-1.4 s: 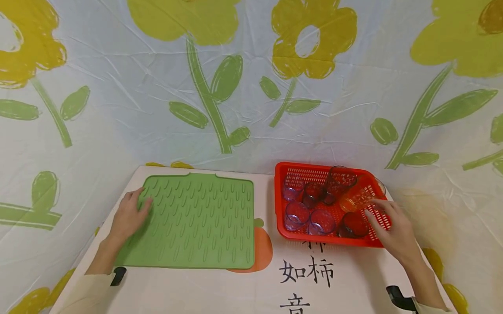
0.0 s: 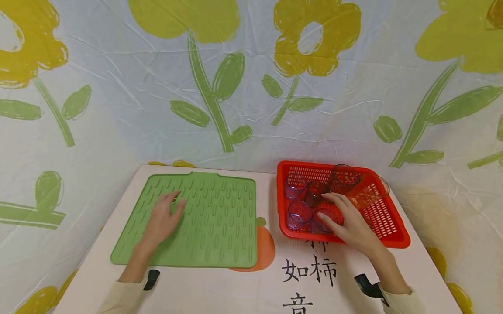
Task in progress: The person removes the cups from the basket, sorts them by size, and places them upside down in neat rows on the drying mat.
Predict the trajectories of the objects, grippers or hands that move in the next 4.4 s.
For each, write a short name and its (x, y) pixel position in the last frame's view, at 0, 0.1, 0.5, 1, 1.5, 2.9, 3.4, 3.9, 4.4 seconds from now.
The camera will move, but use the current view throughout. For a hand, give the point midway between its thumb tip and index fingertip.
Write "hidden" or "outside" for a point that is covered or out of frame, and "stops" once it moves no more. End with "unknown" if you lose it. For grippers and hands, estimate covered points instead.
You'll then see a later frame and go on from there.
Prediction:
small clear blue cup: (299, 215) (299, 215) (299, 215) (299, 215) (299, 215) (295, 190) (268, 193) (246, 194) (237, 192)
left hand: (183, 197) (186, 198) (196, 200) (207, 202) unknown
right hand: (324, 208) (320, 209) (309, 210) (301, 209) (297, 210) (289, 191) (262, 189) (242, 189) (238, 185)

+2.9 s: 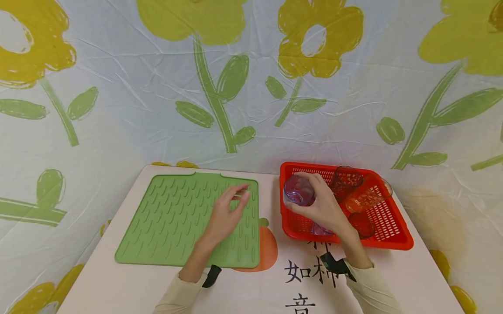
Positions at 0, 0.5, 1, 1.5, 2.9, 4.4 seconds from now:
small clear blue cup: (299, 191) (271, 194) (250, 194) (240, 192) (216, 196) (208, 181)
left hand: (251, 192) (251, 193) (245, 200) (238, 197) (218, 193) (151, 202)
right hand: (292, 191) (266, 190) (246, 189) (241, 185) (216, 204) (207, 181)

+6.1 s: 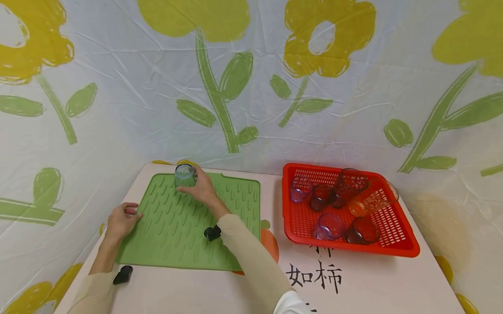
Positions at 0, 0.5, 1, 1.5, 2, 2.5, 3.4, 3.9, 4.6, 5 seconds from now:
small clear blue cup: (185, 178) (181, 178) (173, 180) (166, 185) stops
right hand: (183, 177) (180, 177) (172, 180) (165, 186) stops

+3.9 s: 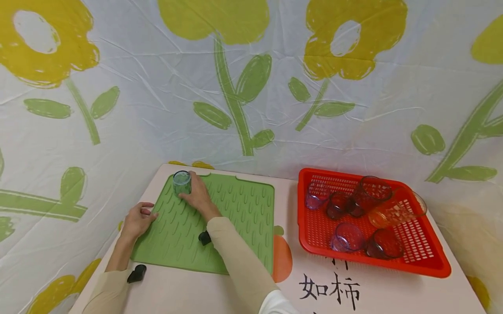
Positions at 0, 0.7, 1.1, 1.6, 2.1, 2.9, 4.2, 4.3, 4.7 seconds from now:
left hand: (153, 211) (153, 211) (153, 211) (153, 211) (153, 211) (154, 211) (172, 212) (176, 213) (191, 216)
right hand: (183, 182) (181, 183) (181, 183) (181, 184) (185, 180) (199, 184) (230, 196) (234, 197) (254, 201)

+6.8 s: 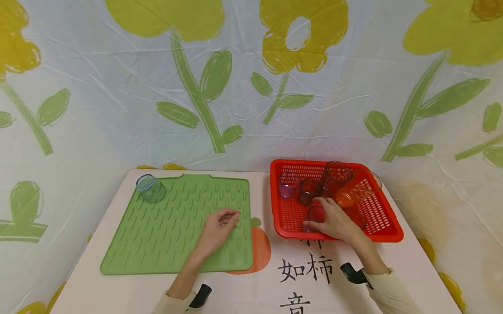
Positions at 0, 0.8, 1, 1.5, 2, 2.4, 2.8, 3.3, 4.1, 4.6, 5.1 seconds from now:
small clear blue cup: (315, 216) (315, 212) (309, 204) (291, 195) (268, 199) (254, 202) (247, 205) (237, 204) (225, 196) (219, 187) (207, 184)
left hand: (241, 217) (250, 216) (255, 214) (267, 204) (256, 199) (243, 194) (243, 196) (239, 198) (210, 198) (192, 202) (177, 213)
right hand: (311, 214) (312, 208) (308, 202) (288, 193) (269, 197) (256, 205) (246, 207) (233, 206) (222, 194) (215, 185) (203, 182)

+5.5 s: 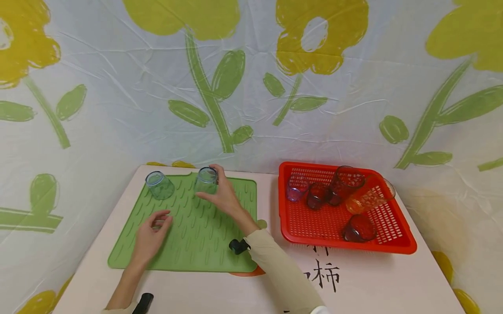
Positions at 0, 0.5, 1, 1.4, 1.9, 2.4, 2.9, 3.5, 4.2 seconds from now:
small clear blue cup: (207, 181) (198, 181) (194, 182) (187, 180) (184, 183) stops
left hand: (171, 215) (150, 215) (139, 222) stops
right hand: (203, 180) (196, 180) (192, 180) (185, 179) (182, 181) (183, 181) (186, 183) (194, 190) (195, 195)

